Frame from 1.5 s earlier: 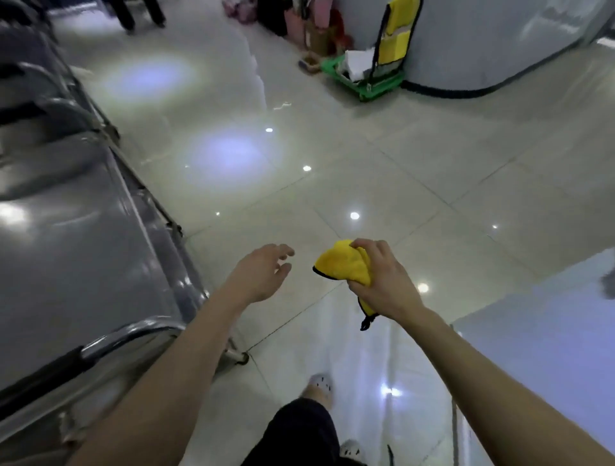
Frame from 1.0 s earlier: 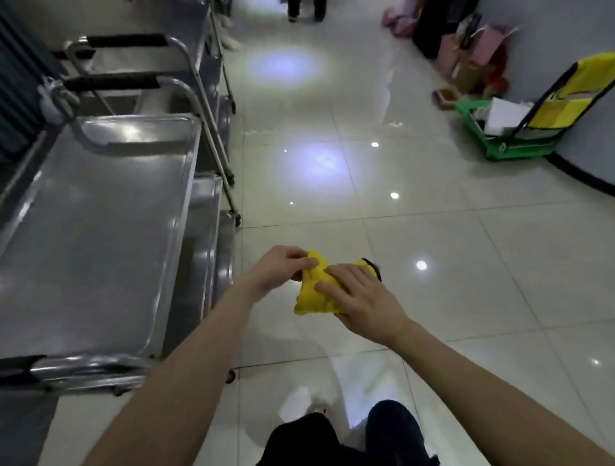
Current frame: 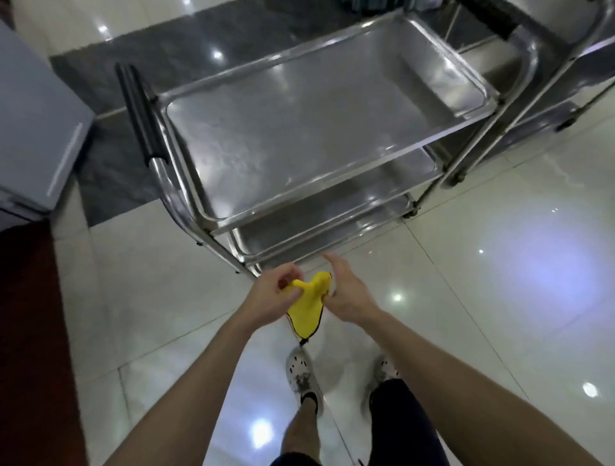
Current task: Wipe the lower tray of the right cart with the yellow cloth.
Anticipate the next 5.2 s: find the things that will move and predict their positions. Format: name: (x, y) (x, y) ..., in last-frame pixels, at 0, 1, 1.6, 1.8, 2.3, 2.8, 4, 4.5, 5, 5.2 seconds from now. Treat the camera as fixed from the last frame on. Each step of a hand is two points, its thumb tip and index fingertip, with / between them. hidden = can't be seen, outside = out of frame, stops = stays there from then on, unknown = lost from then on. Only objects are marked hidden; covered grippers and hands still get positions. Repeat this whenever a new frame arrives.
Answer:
yellow cloth with black trim: (307, 305) (300, 278) (280, 259) (283, 260) (274, 254) (254, 232) (257, 241) (310, 238) stops
left hand: (299, 291)/(302, 287) (288, 277)/(283, 267) (270, 277)/(269, 281) (257, 275)/(244, 279) (248, 262)/(250, 269) (249, 266)/(250, 274) (249, 266)/(251, 274) (247, 264)/(246, 267) (307, 258)/(285, 235) (306, 259)/(289, 236)
right hand: (324, 296)/(323, 259) (306, 262)/(310, 253) (287, 261)/(290, 251) (275, 264)/(273, 251) (262, 261)/(260, 245) (242, 242)/(241, 228) (246, 250)/(243, 235) (302, 243)/(300, 229) stops

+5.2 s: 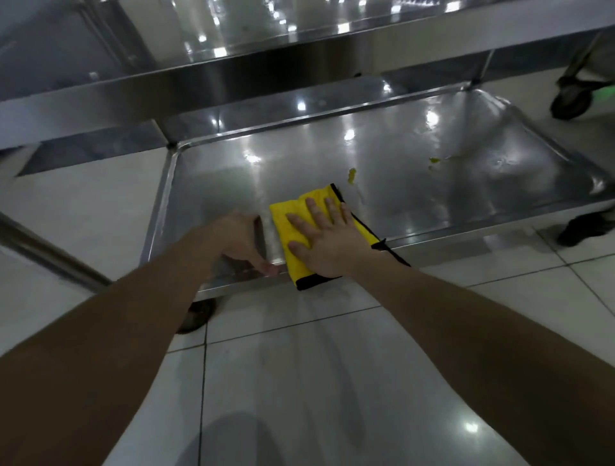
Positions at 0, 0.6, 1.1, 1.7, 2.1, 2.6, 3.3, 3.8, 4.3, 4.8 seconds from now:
yellow cloth with black trim: (318, 235) (326, 162) (352, 222) (422, 215) (522, 173) (417, 188) (411, 145) (514, 170) (417, 152) (520, 181)
left hand: (282, 278)/(265, 219) (282, 272)/(258, 209) (286, 274)/(259, 213) (385, 253)/(362, 191) (388, 254)/(363, 194) (391, 253)/(364, 189) (392, 247)/(367, 183) stops
right hand: (291, 242)/(292, 209) (297, 164)/(305, 143) (331, 232)/(329, 201) (391, 215)/(399, 185) (488, 169)/(509, 147) (397, 197)/(386, 174) (383, 149)/(388, 129) (493, 173)/(495, 150) (389, 155)/(392, 135) (500, 183)/(500, 159)

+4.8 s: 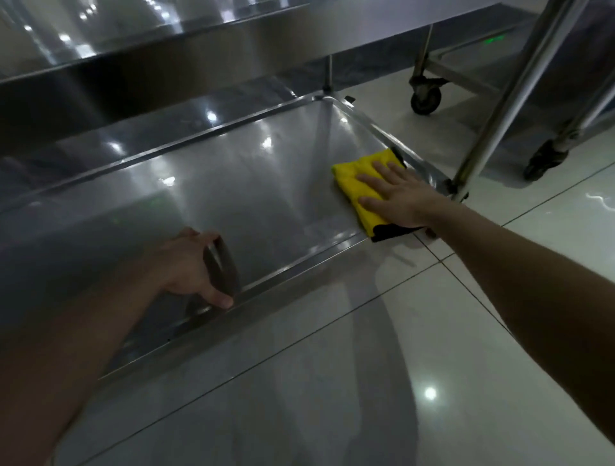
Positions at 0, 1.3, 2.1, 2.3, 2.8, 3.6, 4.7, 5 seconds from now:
yellow cloth with black trim: (379, 193) (268, 247) (161, 193) (147, 242) (152, 301) (118, 250) (77, 323) (32, 356)
left hand: (241, 313)/(219, 229) (93, 298)/(61, 276) (81, 298)/(60, 275) (78, 299)/(52, 277) (29, 328)/(7, 315) outside outside outside
right hand: (360, 200)/(360, 173) (240, 265)/(240, 230) (122, 204)/(128, 180) (114, 258)/(111, 234) (100, 317)/(122, 269) (74, 264)/(81, 232) (30, 350)/(30, 310) outside

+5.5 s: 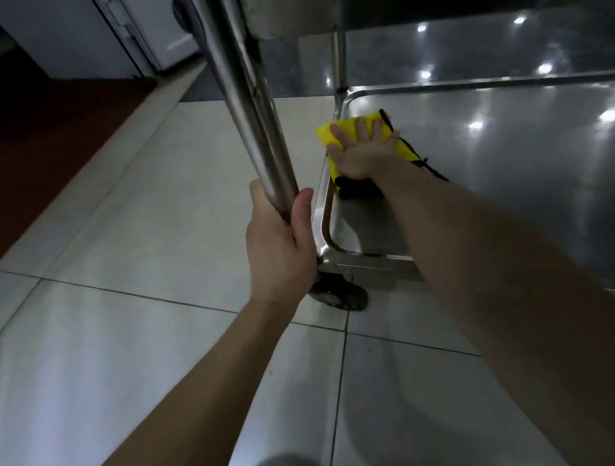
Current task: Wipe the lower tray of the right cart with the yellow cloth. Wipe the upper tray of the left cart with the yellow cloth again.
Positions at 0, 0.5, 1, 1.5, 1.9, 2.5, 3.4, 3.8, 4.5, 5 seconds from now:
yellow cloth with black trim: (363, 151) (368, 238) (503, 300) hidden hidden hidden hidden hidden hidden hidden
left hand: (304, 190)/(296, 197) (302, 187)/(288, 195) (331, 303)/(321, 299) unknown
right hand: (331, 147)/(338, 126) (329, 249)/(325, 219) (524, 333)/(494, 279) unknown

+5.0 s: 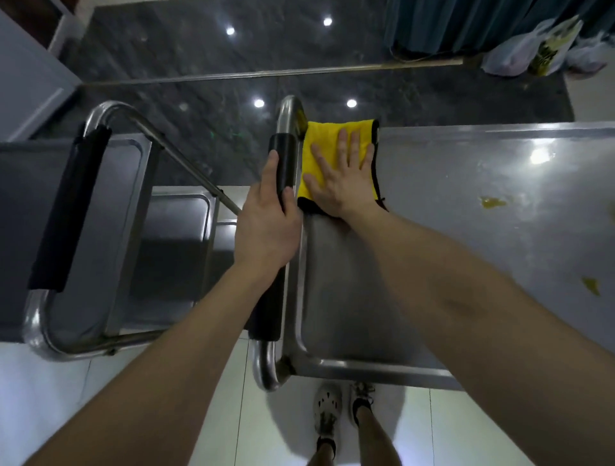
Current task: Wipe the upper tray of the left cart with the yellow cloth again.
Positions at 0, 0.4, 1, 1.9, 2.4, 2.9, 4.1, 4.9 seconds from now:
yellow cloth with black trim: (339, 165) (328, 306) (456, 221) (408, 326) (534, 349) outside outside outside
left hand: (286, 184)/(269, 147) (301, 200)/(270, 147) (289, 207)/(266, 148) (297, 210)/(275, 146) (450, 320)/(438, 243) (496, 348)/(452, 264) (591, 305)/(538, 222) (583, 302)/(539, 220)
right hand: (308, 175)/(319, 145) (297, 314)/(310, 274) (420, 222)/(442, 191) (377, 333)/(391, 293) (487, 344)/(514, 305) outside outside outside

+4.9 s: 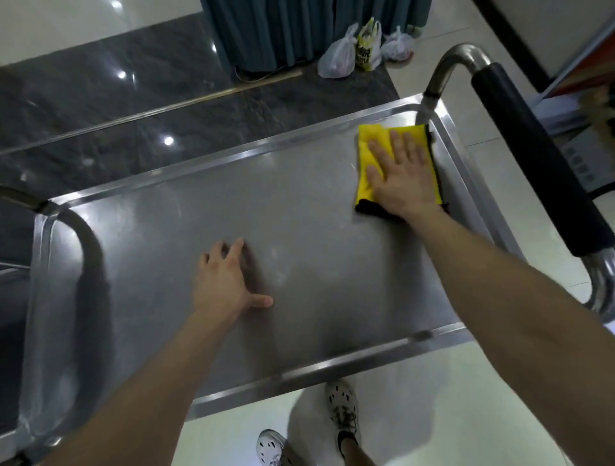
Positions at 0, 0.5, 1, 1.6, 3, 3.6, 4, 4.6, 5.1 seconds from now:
yellow cloth with black trim: (397, 170) (270, 176) (422, 149) (430, 246) (240, 324) (330, 170) (205, 227) (229, 272) (177, 347)
left hand: (279, 302)/(241, 237) (278, 300)/(238, 234) (279, 302)/(241, 237) (279, 308)/(242, 244) (192, 338)/(165, 262) (197, 328)/(167, 252) (194, 335)/(159, 259) (187, 333)/(138, 279) (134, 396)/(80, 334)
right hand: (371, 165)/(376, 139) (246, 186)/(240, 161) (395, 143)/(406, 119) (403, 251)/(403, 219) (214, 333)/(212, 294) (303, 160)/(329, 138) (186, 244)/(176, 219) (208, 287)/(198, 255) (160, 371)/(144, 340)

